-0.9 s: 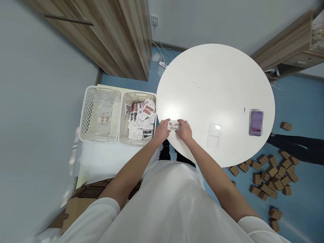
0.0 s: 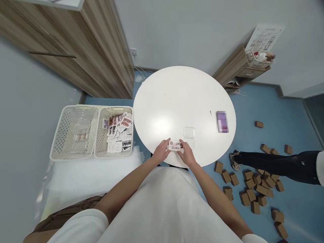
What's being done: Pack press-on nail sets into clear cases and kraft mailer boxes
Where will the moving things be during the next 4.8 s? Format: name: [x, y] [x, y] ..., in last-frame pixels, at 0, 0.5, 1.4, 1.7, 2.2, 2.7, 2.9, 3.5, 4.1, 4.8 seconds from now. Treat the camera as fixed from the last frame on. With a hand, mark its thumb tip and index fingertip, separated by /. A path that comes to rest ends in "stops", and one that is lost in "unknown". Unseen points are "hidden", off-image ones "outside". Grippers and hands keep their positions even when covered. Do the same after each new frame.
clear plastic hinged case: [189, 140] [189, 140] [188, 141] [188, 143] [184, 148] [184, 152] [186, 150] [195, 149] [189, 146] [154, 135]
card of pink press-on nails: [175, 145] [190, 145] [188, 144] [187, 148] [183, 151] [184, 152] [186, 150] [195, 149] [189, 146] [154, 135]
left hand: [170, 150]/[172, 139] [186, 151]/[186, 140] [183, 148]/[182, 143] [181, 148]/[180, 144] [178, 152]/[176, 147] [179, 153]/[177, 147] [181, 153]/[179, 147] [193, 153]/[191, 157] [186, 150]/[183, 146] [153, 140]/[150, 134]
right hand: [179, 151]/[180, 139] [193, 151]/[194, 140] [193, 147]/[192, 140] [194, 146]/[192, 142] [192, 145]/[190, 140] [195, 151]/[192, 144] [196, 153]/[193, 146] [202, 153]/[199, 143] [196, 150]/[195, 142] [157, 140]/[161, 131]

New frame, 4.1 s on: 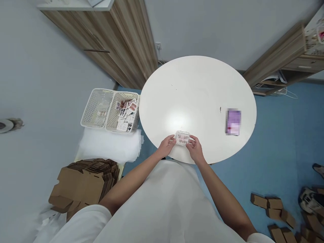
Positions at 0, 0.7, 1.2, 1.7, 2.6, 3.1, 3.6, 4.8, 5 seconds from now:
clear plastic hinged case: [182, 138] [153, 122] [149, 113] stops
card of pink press-on nails: [182, 138] [153, 123] [149, 113] stops
white foam wrapping sheet: hidden hidden hidden hidden hidden [97, 146] [102, 146] [111, 137] [137, 130]
left hand: [176, 141]/[177, 137] [150, 126]/[150, 121] [149, 119]/[145, 112] [150, 121]/[141, 114] [123, 156]/[114, 152] [109, 144]/[114, 144] [113, 146]/[117, 147] [125, 140]/[121, 143] [146, 138]/[140, 133]
right hand: [188, 144]/[190, 136] [154, 127]/[161, 120] [149, 121]/[157, 110] [149, 128]/[158, 113] [136, 153]/[136, 147] [117, 151]/[120, 142] [120, 150]/[120, 144] [126, 137]/[120, 136] [153, 132]/[147, 127]

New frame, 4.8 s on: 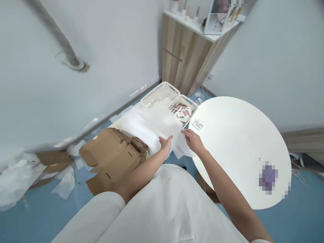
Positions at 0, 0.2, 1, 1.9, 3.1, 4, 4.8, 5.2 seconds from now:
clear plastic hinged case: [198, 124] [198, 124] [198, 124] [198, 124] [198, 124] [200, 127] [223, 165] [220, 167]
card of pink press-on nails: [198, 124] [198, 124] [198, 124] [198, 124] [198, 124] [200, 127] [223, 165] [220, 168]
white foam wrapping sheet: [167, 128] [191, 135] [215, 163] [219, 159] stops
left hand: [171, 136]/[161, 136] [191, 145]/[184, 138] [209, 157]/[206, 145] [208, 165]/[214, 160] [199, 133]/[196, 125] [195, 131]/[195, 125] [217, 166]/[220, 164] [216, 170]/[220, 167]
right hand: [187, 137]/[180, 133] [212, 146]/[207, 139] [227, 176]/[229, 168] [222, 179]/[225, 168] [214, 145]/[216, 141] [200, 135]/[203, 129] [224, 180]/[225, 169] [222, 183]/[222, 171]

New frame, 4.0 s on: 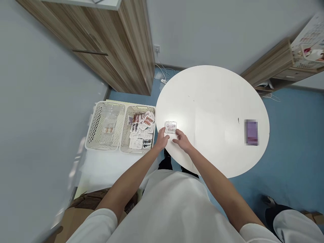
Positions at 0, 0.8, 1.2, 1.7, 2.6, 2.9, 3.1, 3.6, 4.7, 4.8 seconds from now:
clear plastic hinged case: [171, 128] [210, 150] [209, 153] [208, 152] [208, 152] [208, 152] [208, 152] [209, 153] hidden hidden
card of pink press-on nails: [171, 128] [210, 151] [209, 154] [208, 152] [208, 152] [208, 152] [208, 152] hidden hidden hidden
left hand: [168, 136]/[166, 127] [206, 158]/[207, 151] [206, 161]/[209, 154] [203, 171]/[204, 163] [198, 157]/[199, 158] [195, 153]/[195, 154] [196, 153]/[196, 151] [207, 164]/[209, 160] [211, 159]/[206, 158] [210, 157]/[206, 155]
right hand: [174, 140]/[173, 129] [217, 165]/[214, 153] [217, 167]/[213, 155] [216, 172]/[214, 164] [223, 162]/[220, 163] [220, 158]/[218, 159] [220, 158]/[218, 153] [213, 164]/[211, 161] [215, 159]/[214, 158] [214, 155]/[213, 155]

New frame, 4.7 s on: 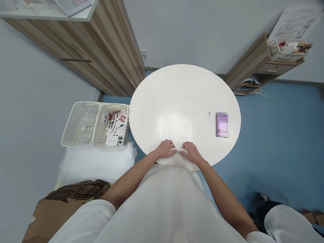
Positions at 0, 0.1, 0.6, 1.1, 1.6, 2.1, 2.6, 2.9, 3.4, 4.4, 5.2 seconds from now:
white foam wrapping sheet: [178, 136] [177, 135] [176, 137] [177, 136] [177, 139] [178, 137] [175, 134] [179, 135] [179, 136] [172, 142] [172, 149]
left hand: [176, 151]/[175, 151] [175, 149]/[175, 149] [168, 141]/[166, 144] [173, 148]/[174, 142] [172, 152]/[177, 145] [174, 148]/[176, 144] [167, 135]/[165, 136] [175, 142]/[175, 134] [177, 148]/[179, 140] [168, 151]/[159, 143] [168, 155]/[166, 152]
right hand: [181, 152]/[182, 150] [181, 148]/[182, 148] [186, 140]/[184, 140] [186, 145]/[183, 141] [181, 153]/[180, 144] [182, 149]/[181, 145] [185, 136]/[184, 133] [188, 141]/[195, 135] [188, 141]/[190, 140] [182, 151]/[180, 143] [181, 159]/[179, 150]

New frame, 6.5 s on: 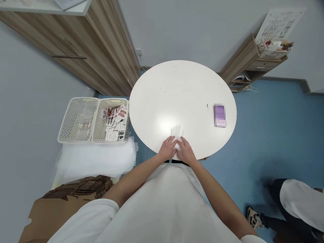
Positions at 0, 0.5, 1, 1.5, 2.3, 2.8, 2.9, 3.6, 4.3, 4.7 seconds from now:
white foam wrapping sheet: [177, 138] [176, 138] [175, 131] [175, 130] [152, 128] [139, 123] stops
left hand: [177, 150]/[178, 141] [175, 147]/[177, 139] [173, 135]/[171, 132] [172, 134]/[169, 129] [154, 135]/[147, 131] [142, 131]/[135, 126] [142, 131]/[135, 126] [143, 150]/[137, 145] [115, 181]/[106, 177] [98, 208]/[92, 207]
right hand: [179, 151]/[178, 140] [182, 148]/[177, 140] [178, 131]/[176, 128] [180, 131]/[180, 127] [157, 135]/[158, 125] [144, 129]/[145, 120] [145, 129]/[146, 120] [151, 139]/[152, 127] [126, 168]/[124, 164] [95, 194]/[87, 191]

